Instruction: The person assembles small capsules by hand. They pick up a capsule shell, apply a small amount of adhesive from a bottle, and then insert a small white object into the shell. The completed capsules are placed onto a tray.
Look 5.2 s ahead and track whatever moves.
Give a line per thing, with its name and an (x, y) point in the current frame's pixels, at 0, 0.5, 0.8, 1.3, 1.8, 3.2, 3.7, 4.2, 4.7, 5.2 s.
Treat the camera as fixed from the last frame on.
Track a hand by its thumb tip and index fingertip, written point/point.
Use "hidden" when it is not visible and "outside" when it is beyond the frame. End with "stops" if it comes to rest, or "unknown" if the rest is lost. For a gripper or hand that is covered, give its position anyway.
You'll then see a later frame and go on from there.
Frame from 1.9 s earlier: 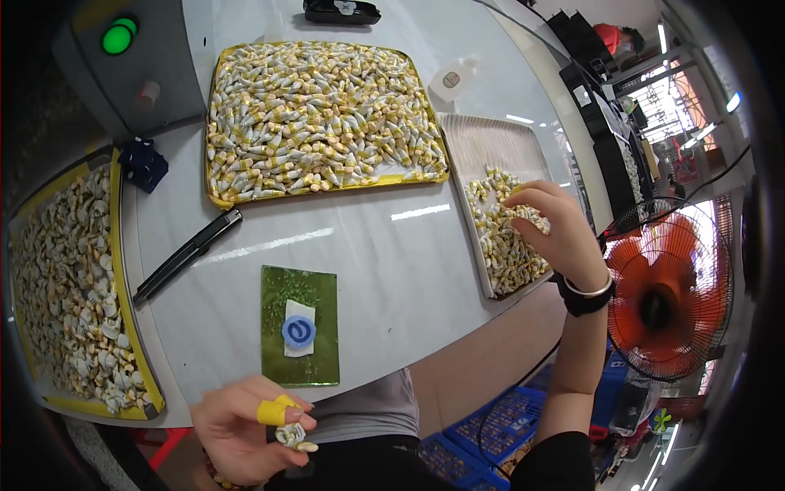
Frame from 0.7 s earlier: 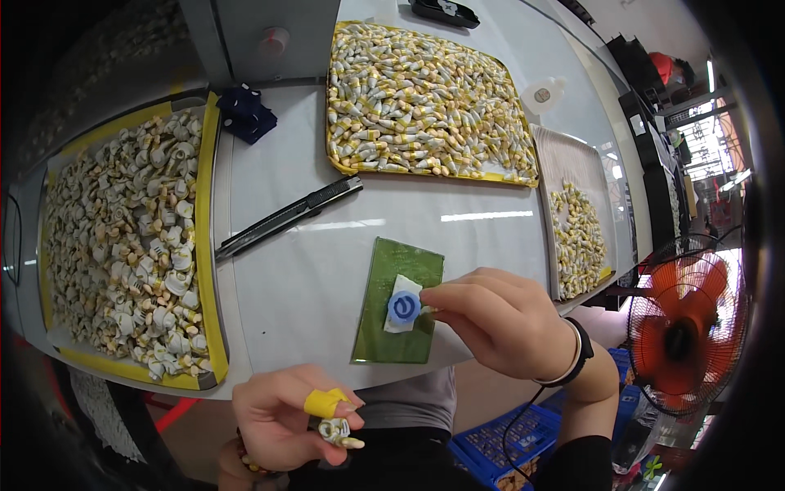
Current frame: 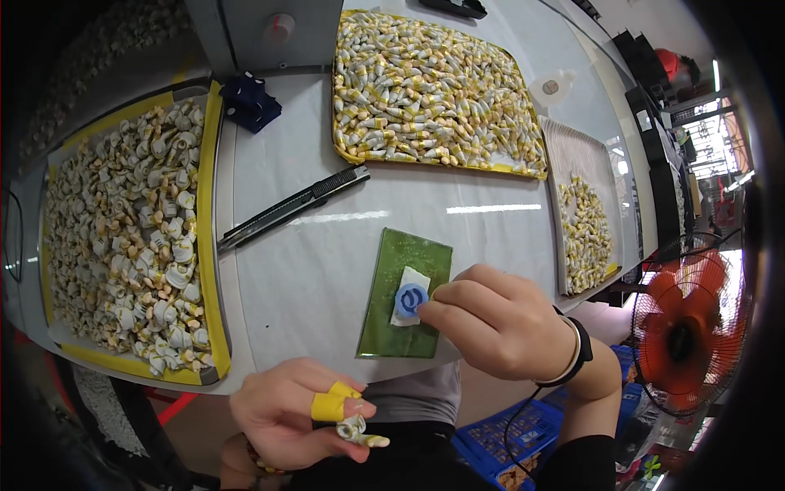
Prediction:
white and yellow capsule shell: (353, 430) (403, 435) (420, 436) (430, 425) (436, 423) hidden hidden hidden hidden hidden
small white and yellow insert: (433, 367) (429, 419) (432, 424) (444, 414) (450, 435) hidden hidden hidden hidden hidden
white and yellow capsule shell: hidden hidden hidden hidden hidden hidden hidden outside (394, 425) (372, 397)
left hand: (373, 449)/(353, 402) (415, 447)/(408, 410) (425, 444)/(419, 419) (442, 423)/(434, 394) (432, 439)/(438, 404) (166, 48)/(174, 31) (59, 103)/(61, 82) outside (394, 450)/(392, 410) (354, 422)/(380, 381)
right hand: (452, 327)/(441, 309) (439, 418)/(451, 413) (439, 422)/(455, 417) (448, 418)/(465, 414) (462, 427)/(457, 415) (558, 297)/(571, 284) (516, 157)/(520, 152) (536, 159)/(542, 148) (457, 314)/(450, 297) (452, 328)/(440, 312)

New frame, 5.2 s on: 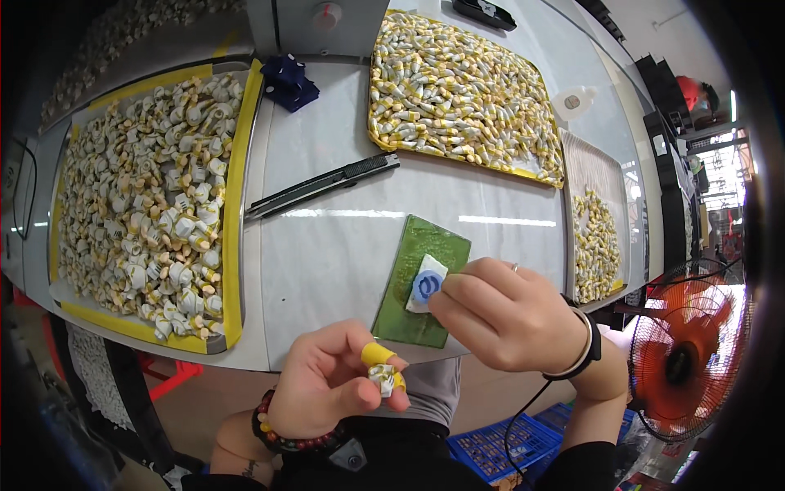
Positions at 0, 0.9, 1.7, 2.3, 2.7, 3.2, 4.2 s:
white and yellow capsule shell: (383, 378) (446, 420) (419, 392) (393, 396) (373, 398) (362, 394) (364, 406)
small white and yellow insert: hidden hidden (429, 403) (404, 408) (385, 412) (375, 410) (387, 419)
left hand: (364, 400)/(391, 364) (431, 406)/(445, 414) (413, 412)/(416, 373) unknown
right hand: (464, 320)/(455, 302) (468, 399)/(472, 396) (590, 246)/(591, 234) (574, 275)/(579, 266) (479, 307)/(467, 288) (478, 315)/(469, 303) (467, 321)/(449, 299)

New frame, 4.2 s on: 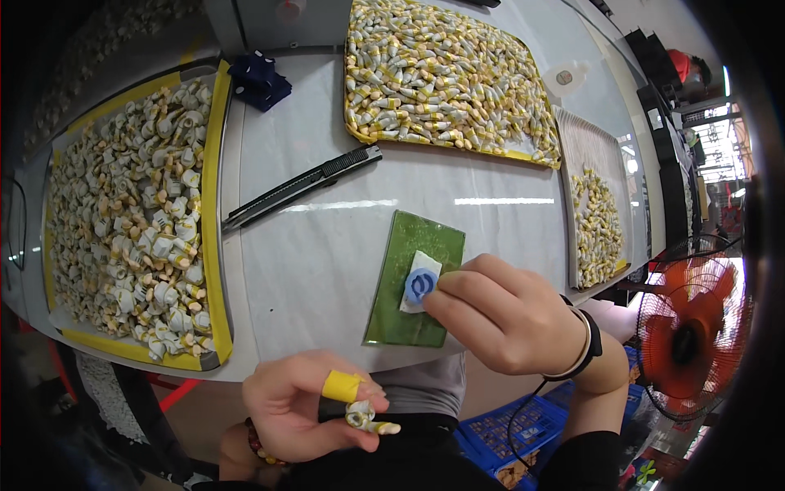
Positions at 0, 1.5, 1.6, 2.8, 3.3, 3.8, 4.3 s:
white and yellow capsule shell: (361, 416) (450, 426) (449, 426) (453, 414) (454, 424) hidden hidden
small white and yellow insert: (385, 428) (465, 431) (464, 431) (462, 424) (461, 441) hidden hidden
left hand: (379, 444)/(360, 388) (453, 432)/(450, 407) (453, 432)/(450, 407) (450, 429)/(449, 399) (452, 433)/(452, 402) (113, 290)/(89, 236) (150, 34)/(156, 14)
right hand: (466, 318)/(445, 297) (463, 409)/(484, 406) (463, 410)/(484, 405) (467, 423)/(470, 410) (465, 423)/(476, 420) (488, 393)/(518, 385) (517, 387)/(545, 387)

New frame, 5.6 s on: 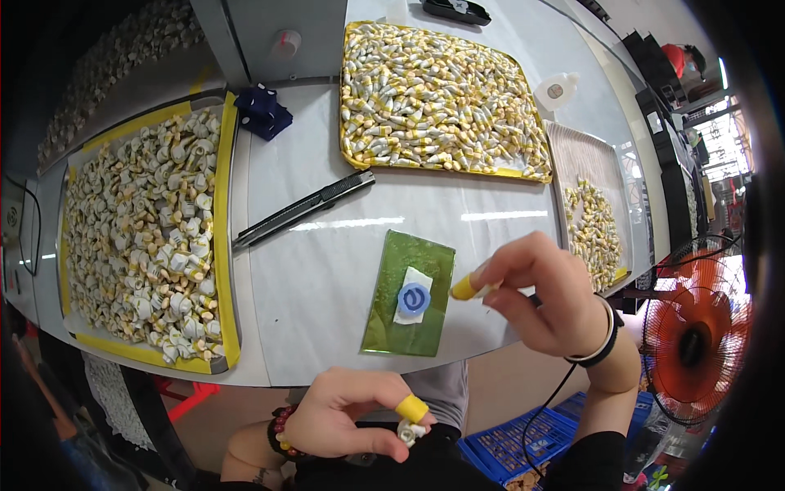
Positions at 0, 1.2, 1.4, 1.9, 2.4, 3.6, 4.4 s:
white and yellow capsule shell: (410, 432) (354, 402) (367, 403) (407, 407) (437, 414) (391, 392) (350, 406)
small white and yellow insert: (486, 291) hidden hidden hidden hidden hidden (356, 423)
left hand: (399, 464)/(423, 418) (326, 424)/(367, 383) (329, 414)/(378, 386) (380, 391)/(425, 398) (414, 391)/(460, 395) (395, 412)/(379, 364) (350, 435)/(347, 380)
right hand: (486, 290)/(491, 272) (465, 322)/(435, 308) (463, 324)/(434, 309) (451, 379)/(439, 386) (459, 384)/(453, 387) (594, 240)/(593, 230) (599, 228)/(594, 215)

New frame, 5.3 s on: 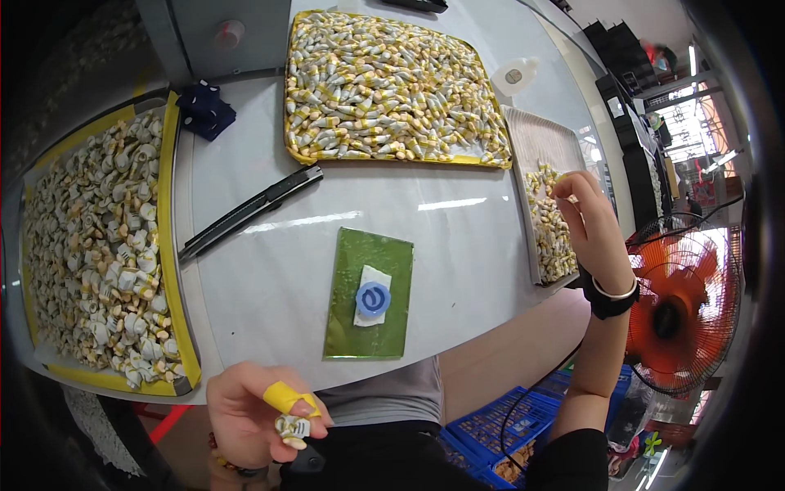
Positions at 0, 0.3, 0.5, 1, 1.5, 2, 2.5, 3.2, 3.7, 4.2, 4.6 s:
white and yellow capsule shell: (292, 427) (293, 424) (299, 431) (293, 432) (337, 432) (385, 431) (398, 426) (403, 422) (201, 474) hidden hidden
small white and yellow insert: (296, 443) (301, 443) (311, 451) (306, 452) (361, 442) (404, 441) (417, 433) (403, 425) hidden hidden hidden
small white and yellow insert: hidden (461, 273) (411, 288) (401, 317) (390, 349) (395, 422) (408, 412) (419, 437) hidden hidden hidden
left hand: (286, 457)/(289, 400) (292, 459)/(288, 398) (299, 462)/(293, 401) (295, 466)/(292, 407) (372, 466)/(334, 410) (396, 453)/(388, 412) (413, 439)/(396, 404) (405, 440)/(412, 413) (203, 446)/(188, 419) (111, 58)/(112, 37) (96, 64)/(108, 38)
right hand: (559, 202)/(559, 196) (484, 270)/(476, 266) (444, 289)/(425, 280) (419, 305)/(399, 289) (418, 354)/(411, 343) (405, 417)/(415, 417) (410, 409)/(426, 404) (428, 429)/(424, 417) (468, 416)/(474, 387) (532, 376)/(530, 359) (535, 330)/(548, 322)

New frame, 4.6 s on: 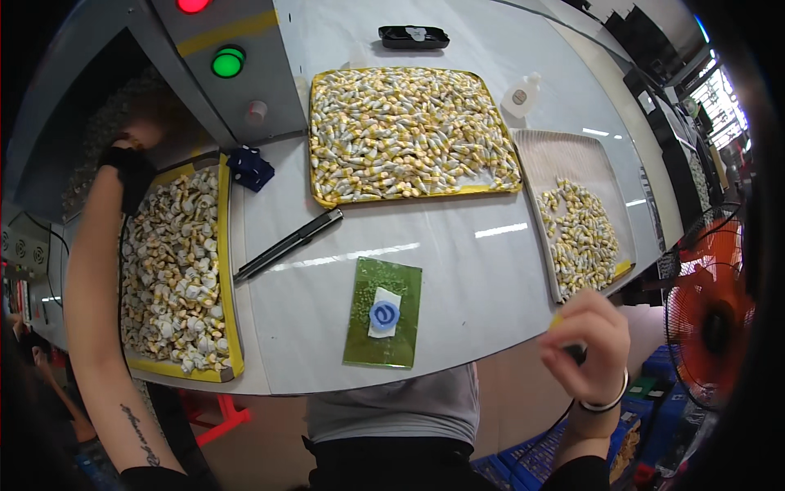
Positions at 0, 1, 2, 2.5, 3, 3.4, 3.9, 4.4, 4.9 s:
white and yellow capsule shell: hidden (362, 423) (366, 401) (395, 409) (403, 412) (407, 414) (394, 415) (377, 421) (350, 421)
small white and yellow insert: hidden (451, 268) (415, 351) (392, 397) (409, 410) (422, 420) (412, 429) (389, 436) (360, 438)
left hand: (157, 118)/(163, 96) (363, 446)/(382, 412) (340, 411)/(391, 390) (371, 399)/(408, 410) (391, 407)/(416, 409) (415, 429)/(413, 394) (412, 441)/(405, 398) (382, 445)/(384, 403) (350, 447)/(353, 399)
right hand: (541, 348)/(550, 340) (473, 267)/(463, 255) (429, 333)/(405, 323) (422, 392)/(404, 381) (431, 404)/(413, 400) (448, 417)/(432, 414) (557, 341)/(563, 331) (573, 216)/(569, 210) (464, 335)/(447, 315)

